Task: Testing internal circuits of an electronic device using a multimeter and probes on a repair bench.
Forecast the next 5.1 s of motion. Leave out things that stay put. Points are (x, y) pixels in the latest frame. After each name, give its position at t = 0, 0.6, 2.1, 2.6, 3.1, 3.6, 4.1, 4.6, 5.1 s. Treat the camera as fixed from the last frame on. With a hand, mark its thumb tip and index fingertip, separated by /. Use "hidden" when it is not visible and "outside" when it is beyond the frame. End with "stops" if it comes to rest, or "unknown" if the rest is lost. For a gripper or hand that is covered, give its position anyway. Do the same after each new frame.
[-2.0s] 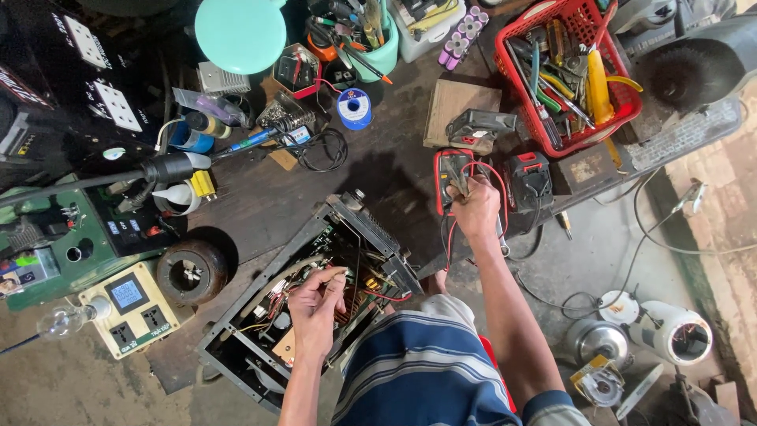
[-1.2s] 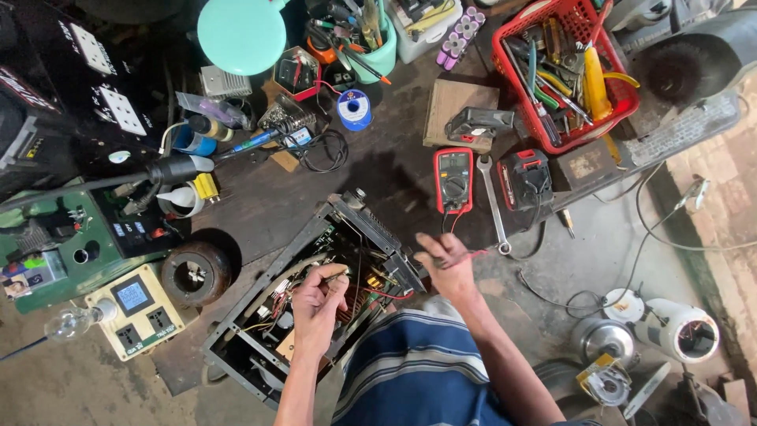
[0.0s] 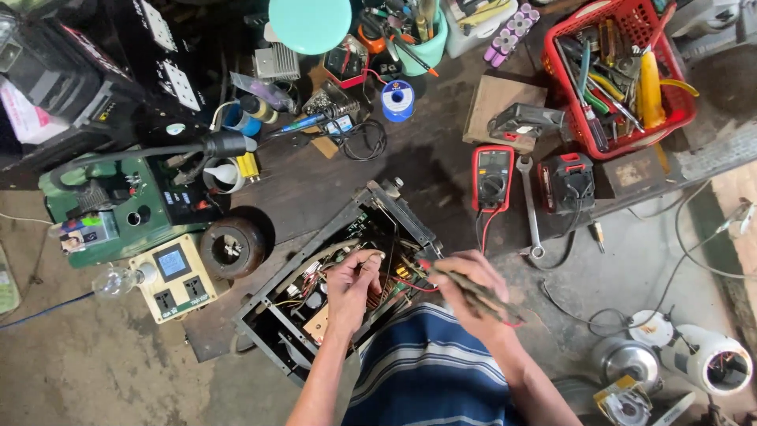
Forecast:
pair of multimeter test probes: (473, 292) (435, 291) (413, 294) (440, 267) (421, 234) (425, 231) (442, 241) (439, 254) (426, 261)
left hand: (377, 259)/(384, 257) (378, 258)/(385, 257) (384, 266)/(388, 267) (367, 262)/(372, 255) (377, 264)/(387, 278) (377, 258)/(383, 272) (374, 266)/(386, 261) (369, 260)/(377, 259) (372, 264)/(379, 266)
right hand: (437, 273)/(436, 267) (402, 271)/(399, 266) (381, 266)/(373, 263) (411, 257)/(403, 260) (388, 242)/(389, 228) (389, 242)/(389, 224) (395, 241)/(388, 243) (395, 247)/(400, 249) (387, 249)/(395, 250)

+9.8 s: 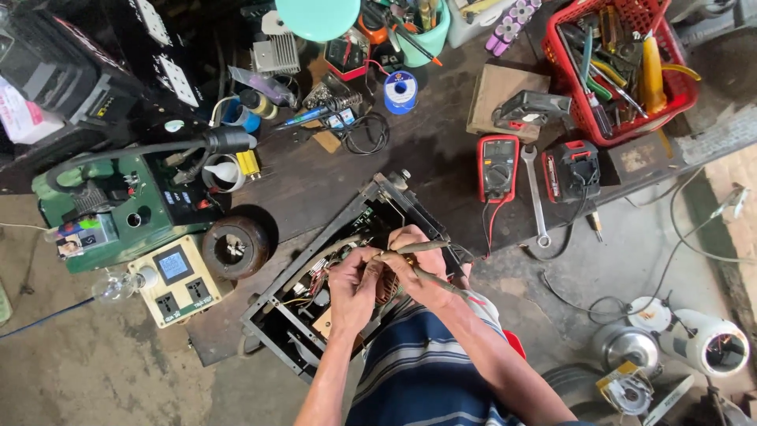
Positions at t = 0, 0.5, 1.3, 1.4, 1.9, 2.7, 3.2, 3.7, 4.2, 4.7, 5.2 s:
pair of multimeter test probes: (421, 262) (420, 267) (418, 270) (418, 268) (412, 277) (422, 265) (423, 268) (420, 272) (453, 257) (557, 251) (568, 213)
small white wire connector: (377, 257) (377, 256) (374, 265) (374, 263) (371, 264) (375, 262) (375, 263) (374, 261) (366, 274) (382, 257) (391, 243)
left hand: (374, 259)/(386, 262) (373, 261)/(386, 265) (378, 268)/(388, 263) (376, 268)/(387, 259) (376, 266)/(384, 259) (378, 260)/(385, 255) (377, 261)/(384, 255) (377, 262)/(384, 254) (367, 273)/(374, 275) (379, 265)/(386, 255) (391, 255)/(393, 242)
right hand: (385, 251)/(393, 250) (380, 255)/(384, 254) (386, 262)/(382, 259) (388, 263)/(381, 258) (385, 265)/(380, 264) (388, 254)/(394, 256) (386, 257)/(395, 255) (384, 256)/(392, 256) (421, 250)/(418, 254) (521, 233)/(518, 241) (531, 197)/(529, 200)

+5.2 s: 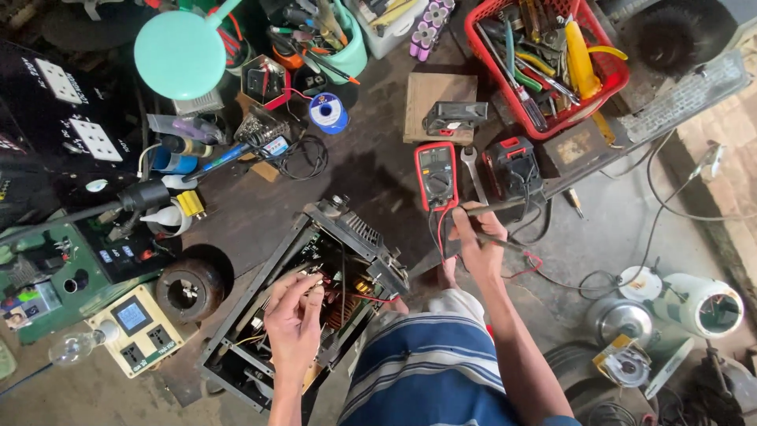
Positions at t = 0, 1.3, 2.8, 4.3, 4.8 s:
pair of multimeter test probes: (497, 224) (554, 247) (492, 237) (343, 308) (349, 291)
small white wire connector: (318, 280) hidden hidden (296, 300) (293, 291)
left hand: (319, 293)/(321, 279) (431, 188)/(435, 186) (455, 173)/(449, 164) (291, 302)/(303, 302) (293, 297)/(299, 291)
right hand: (459, 212)/(458, 214) (516, 234)/(516, 230) (465, 227)/(469, 224) (303, 300)/(307, 306) (306, 286)/(314, 294)

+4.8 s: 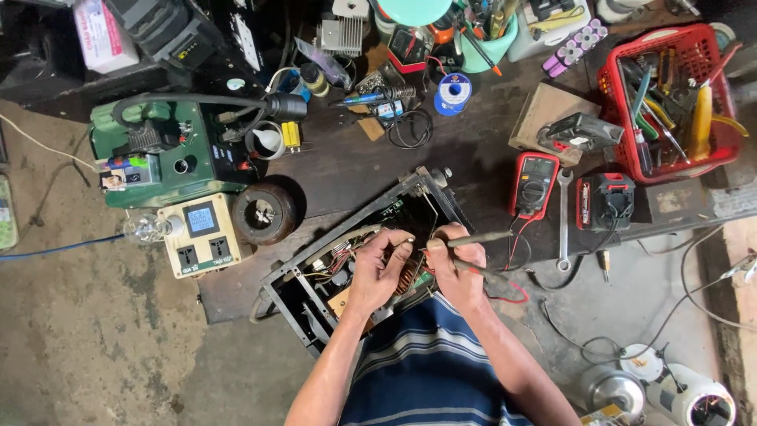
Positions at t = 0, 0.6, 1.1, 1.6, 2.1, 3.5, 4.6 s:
pair of multimeter test probes: (472, 254) (464, 237) (467, 239) (472, 250) (464, 257) (459, 262) (450, 269)
right hand: (431, 237)/(433, 247) (427, 226)/(417, 231) (429, 231)/(428, 220) (438, 234)/(431, 237) (427, 241)/(430, 242) (425, 242)/(433, 243) (421, 245)/(412, 248)

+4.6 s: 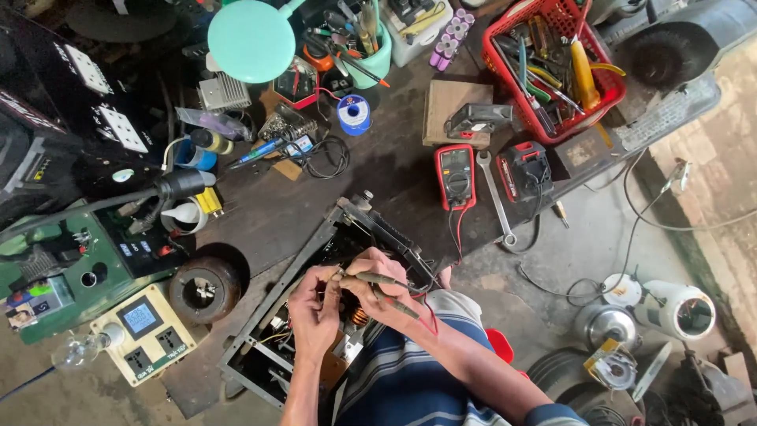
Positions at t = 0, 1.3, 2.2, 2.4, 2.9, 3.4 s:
pair of multimeter test probes: (383, 290) (385, 284) (463, 241) hidden hidden hidden
left hand: (337, 277)/(345, 273) (340, 275)/(345, 274) outside/(266, 409) outside/(273, 396) (307, 417)/(278, 388) (313, 416)/(287, 400)
right hand: (347, 276)/(342, 281) (343, 277)/(346, 274) (458, 248)/(463, 260) (469, 250)/(461, 246) (445, 219)/(449, 236) (444, 242)/(442, 246)

